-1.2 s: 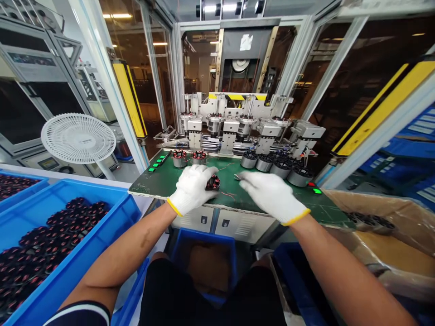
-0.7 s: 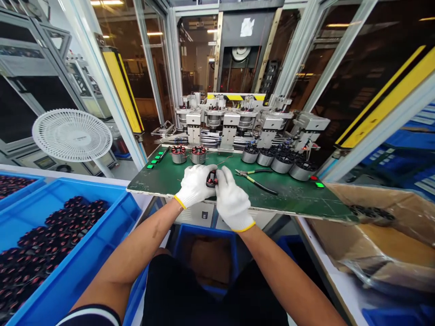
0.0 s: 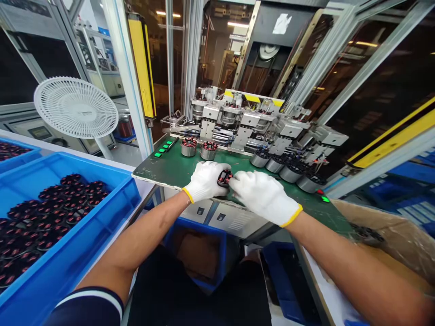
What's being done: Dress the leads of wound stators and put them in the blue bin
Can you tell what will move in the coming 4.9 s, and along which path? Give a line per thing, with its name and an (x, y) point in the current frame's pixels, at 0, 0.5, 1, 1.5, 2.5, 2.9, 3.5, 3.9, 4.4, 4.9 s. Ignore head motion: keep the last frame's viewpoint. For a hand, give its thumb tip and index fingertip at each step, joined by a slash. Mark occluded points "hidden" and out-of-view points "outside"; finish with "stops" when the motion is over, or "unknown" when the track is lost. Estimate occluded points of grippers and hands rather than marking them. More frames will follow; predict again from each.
wound stator with copper coils: (224, 179) (223, 179) (225, 180) (224, 179) (223, 182) (231, 183) (229, 185) (229, 183) (228, 186) (228, 188)
left hand: (227, 189)/(229, 170) (228, 187)/(229, 169) (227, 190)/(229, 170) (225, 189)/(229, 170) (218, 191)/(230, 172) (235, 172)/(236, 147) (222, 192)/(236, 172) (222, 192)/(236, 176) unknown
right hand: (236, 187)/(239, 184) (228, 194)/(229, 182) (241, 180)/(237, 185) (239, 176)/(233, 195) (216, 204)/(207, 213) (211, 252)/(208, 262) (284, 225)/(270, 212) (238, 193)/(235, 196) (259, 172)/(256, 173) (231, 151)/(231, 155)

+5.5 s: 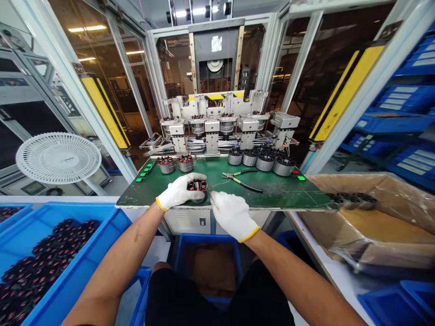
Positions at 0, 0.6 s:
right hand: (212, 198)/(213, 196) (215, 175)/(208, 177)

